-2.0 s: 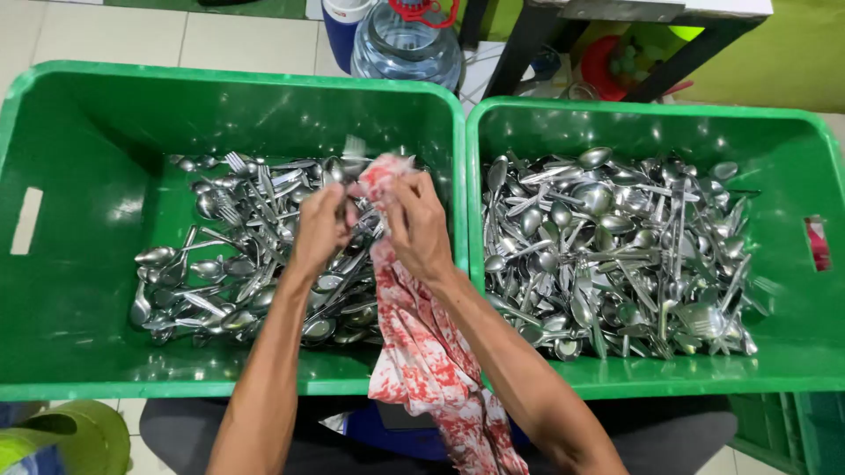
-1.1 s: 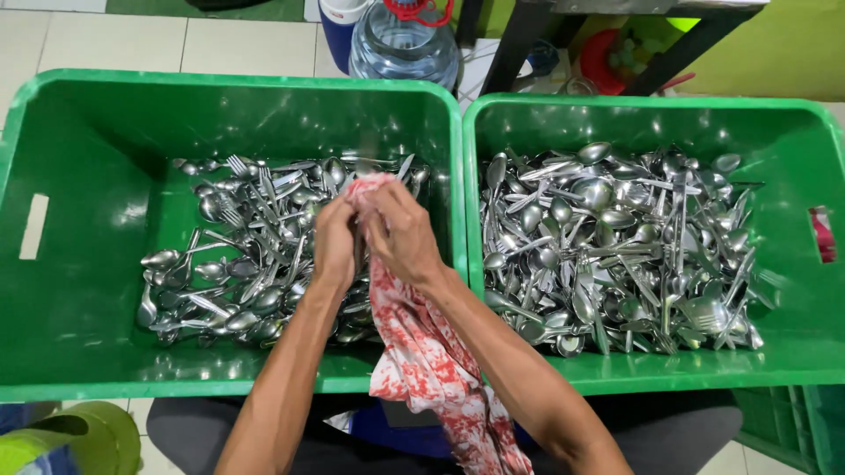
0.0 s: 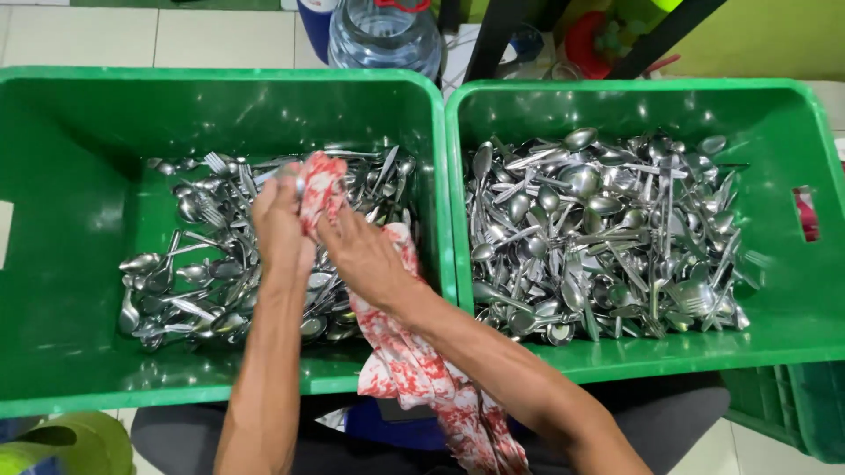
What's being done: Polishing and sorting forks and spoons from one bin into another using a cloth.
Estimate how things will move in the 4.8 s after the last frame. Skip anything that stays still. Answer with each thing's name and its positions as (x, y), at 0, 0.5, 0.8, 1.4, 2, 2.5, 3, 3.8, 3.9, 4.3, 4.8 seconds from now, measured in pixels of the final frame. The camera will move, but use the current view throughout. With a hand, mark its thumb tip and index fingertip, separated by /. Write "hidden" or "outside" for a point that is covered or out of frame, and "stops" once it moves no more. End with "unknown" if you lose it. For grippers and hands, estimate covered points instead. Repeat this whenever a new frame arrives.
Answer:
red and white patterned cloth: (403, 343) (414, 371) (402, 323) (404, 325) (413, 317) (417, 318) (414, 311) (417, 310) (413, 310) (417, 321) (413, 328)
steel fork: (306, 195) (378, 113) hidden hidden hidden hidden hidden hidden hidden hidden hidden
steel spoon: hidden hidden hidden hidden hidden (286, 251) (186, 249) (178, 226) (177, 215) (240, 203) (325, 188)
left hand: (282, 180)/(294, 167) (317, 61)/(340, 26) (287, 167)/(277, 143) (324, 203)/(332, 197) (297, 268)/(290, 273) (257, 250)/(263, 247) (161, 244)/(131, 246) (157, 226)/(147, 226) (141, 201)/(132, 203) (218, 207)/(222, 212) (333, 209)/(327, 193)
right hand: (334, 233)/(319, 215) (325, 276)/(304, 245) (346, 209)/(337, 194) (349, 218)/(347, 205) (397, 185)/(406, 170) (388, 193)/(397, 180) (389, 191)/(395, 180) (388, 189)/(395, 179) (383, 186)/(390, 172) (385, 191)/(379, 168) (384, 189)/(384, 167)

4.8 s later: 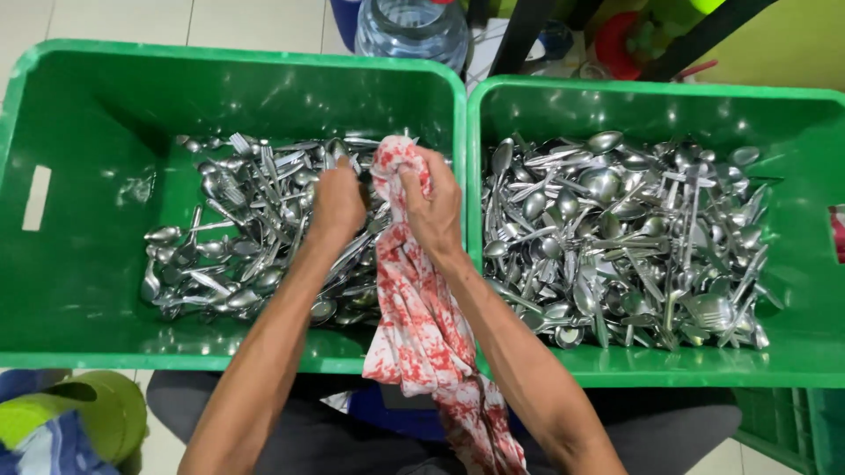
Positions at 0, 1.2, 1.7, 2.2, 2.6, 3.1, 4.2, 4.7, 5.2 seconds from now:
red and white patterned cloth: (422, 314) (427, 314) (428, 326) (427, 306) (424, 308) (419, 305) (428, 329) (425, 332) (416, 310)
steel spoon: (346, 169) (344, 180) (333, 204) (386, 128) (387, 126) (380, 131) (371, 193) (347, 193) (367, 190)
left hand: (352, 190)/(347, 174) (302, 176)/(305, 190) (317, 165)/(309, 187) (407, 256)/(417, 239) (401, 246)/(399, 246) (360, 175)/(359, 161) (357, 198)/(376, 215) (350, 190)/(361, 204) (359, 200)/(364, 203)
right hand: (404, 173)/(407, 151) (414, 163)/(416, 142) (351, 223)/(354, 216) (380, 157)/(394, 160) (372, 157)/(387, 165) (380, 164)/(391, 168) (389, 166)/(390, 161) (356, 194)/(344, 170) (403, 163)/(396, 153)

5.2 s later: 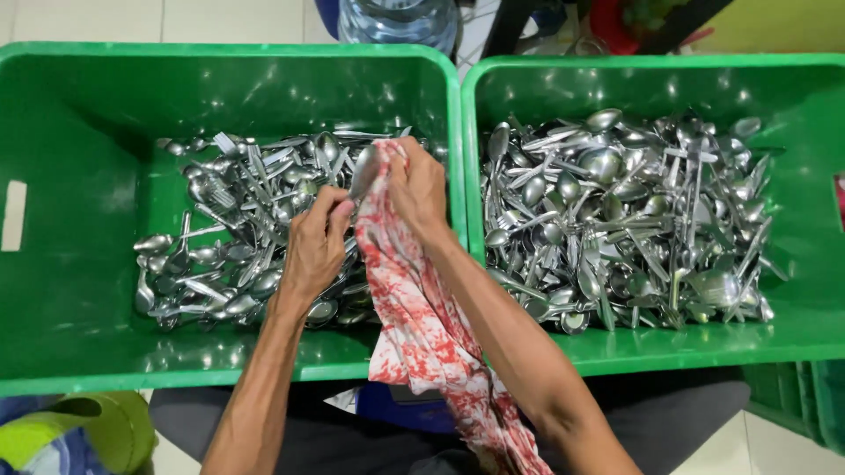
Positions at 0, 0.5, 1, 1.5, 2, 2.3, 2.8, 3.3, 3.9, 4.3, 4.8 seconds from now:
red and white patterned cloth: (416, 310) (419, 317) (423, 326) (421, 343) (411, 329) (418, 331) (413, 322) (413, 315) (415, 309) (422, 329) (421, 353)
steel spoon: (357, 191) (374, 195) (347, 192) (302, 197) (327, 160) (322, 164) (325, 150) (330, 189) (351, 174) (361, 167) (397, 127)
left hand: (348, 203)/(354, 205) (325, 158)/(340, 144) (319, 127)/(361, 122) (255, 137)/(278, 142) (331, 160)/(339, 158) (297, 141)/(305, 149) (285, 133)/(308, 138) (326, 163)/(347, 150) (343, 164)/(353, 165) (340, 150)/(371, 135) (363, 130)/(370, 103)
right hand: (391, 159)/(384, 149) (371, 162)/(380, 159) (347, 170)/(343, 145) (322, 220)/(324, 207) (349, 173)/(343, 132) (341, 173)/(330, 140) (353, 190)/(360, 177) (375, 165)/(366, 143) (397, 155)/(393, 140) (360, 177)/(357, 159) (346, 252)/(351, 256)

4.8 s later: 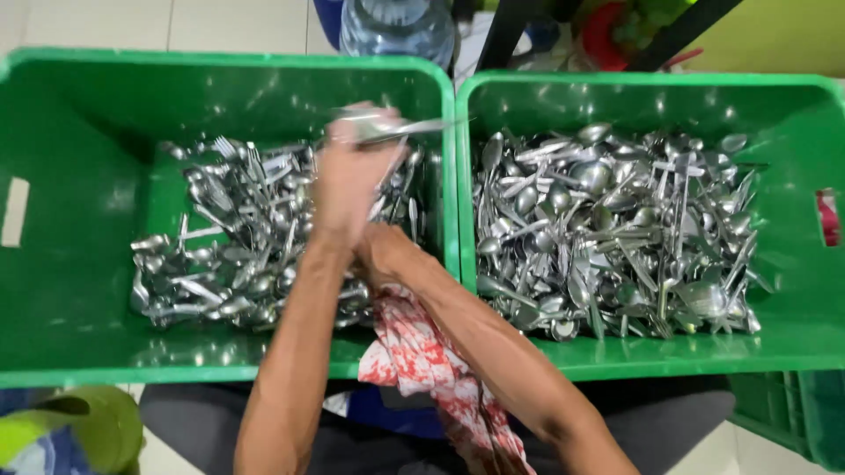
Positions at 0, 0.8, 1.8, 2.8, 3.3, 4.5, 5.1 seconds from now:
red and white patterned cloth: (420, 354) (426, 351) (425, 331) (418, 306) (423, 320) (423, 335) (415, 339)
steel fork: hidden hidden (358, 193) (368, 189) (390, 170) (319, 194) (324, 176)
left hand: (371, 131)/(377, 106) (290, 194)/(284, 187) (351, 198)/(356, 213) (355, 201)/(364, 208) (389, 208)/(391, 195) (281, 140)/(295, 125) (296, 135)/(324, 118)
right hand: (348, 252)/(354, 256) (370, 274)/(376, 269) (361, 173)/(356, 161) (417, 142)/(416, 125) (389, 172)/(386, 159) (342, 229)/(341, 242) (327, 211)/(315, 189)

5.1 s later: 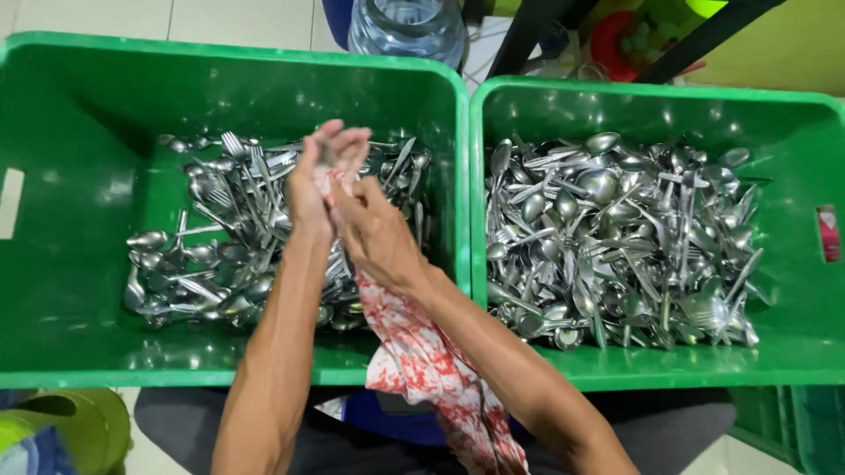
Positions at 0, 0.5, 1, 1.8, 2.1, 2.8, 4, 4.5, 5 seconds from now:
red and white patterned cloth: (420, 346) (423, 358) (422, 338) (421, 342) (428, 341) (430, 320) (421, 372) stops
steel fork: (333, 178) (302, 197) (320, 165) (319, 143) (376, 172) (369, 186) hidden (704, 238) (704, 238)
left hand: (306, 135)/(335, 120) (262, 132)/(270, 133) (297, 135)/(312, 135) (312, 155)/(333, 139) (369, 182)/(384, 187) (365, 169)/(379, 170) (367, 130)/(380, 105) (194, 178)/(202, 191) (179, 190)/(186, 186)
right hand: (336, 214)/(324, 191) (329, 251)/(341, 242) (387, 175)/(383, 157) (381, 201)/(374, 172) (390, 163)/(394, 120) (437, 146)/(438, 143) (351, 274)/(366, 272) (359, 282)/(365, 267) (364, 277)/(368, 270)

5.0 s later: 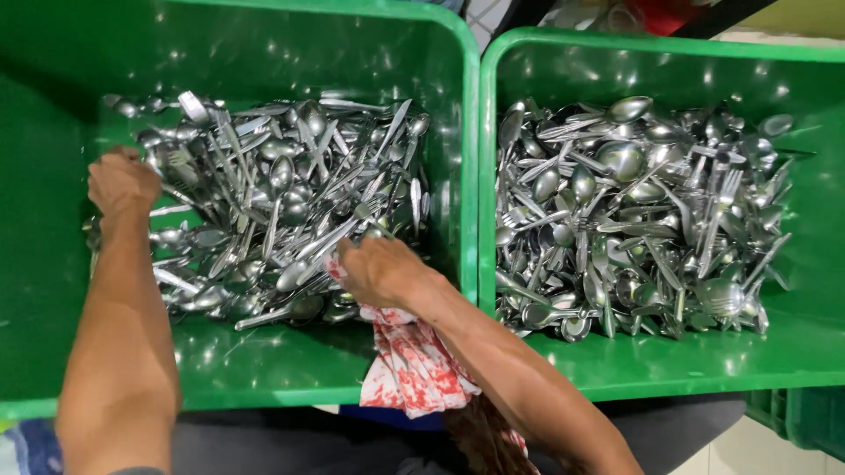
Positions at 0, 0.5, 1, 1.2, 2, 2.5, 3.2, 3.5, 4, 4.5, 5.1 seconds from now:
red and white patterned cloth: (420, 369) (424, 372) (423, 348) (418, 340) (429, 357) (425, 341) (420, 341) (432, 333) (434, 347) (426, 327) (433, 355)
large round steel serving spoon: hidden (161, 152) (208, 137) (289, 165) (280, 166) (337, 104) (295, 129) (332, 166) (360, 184) (357, 194) (339, 193)
left hand: (134, 169)/(142, 163) (130, 154)/(127, 153) (117, 95)/(128, 110) (213, 107)/(223, 131) (177, 121)/(196, 135) (305, 172)/(321, 180) (309, 142)/(335, 129) (309, 185)/(336, 198) (343, 206)/(360, 229) (323, 202)/(344, 204) (343, 210)/(350, 217)
right hand: (353, 274)/(357, 264) (357, 278)/(358, 268) (370, 214)/(355, 196) (370, 185)/(376, 157) (345, 198)/(330, 171) (387, 182)/(387, 154) (367, 203)/(358, 176) (390, 171)/(387, 135) (352, 182)/(363, 175) (417, 138)/(418, 110) (372, 159)/(355, 152)

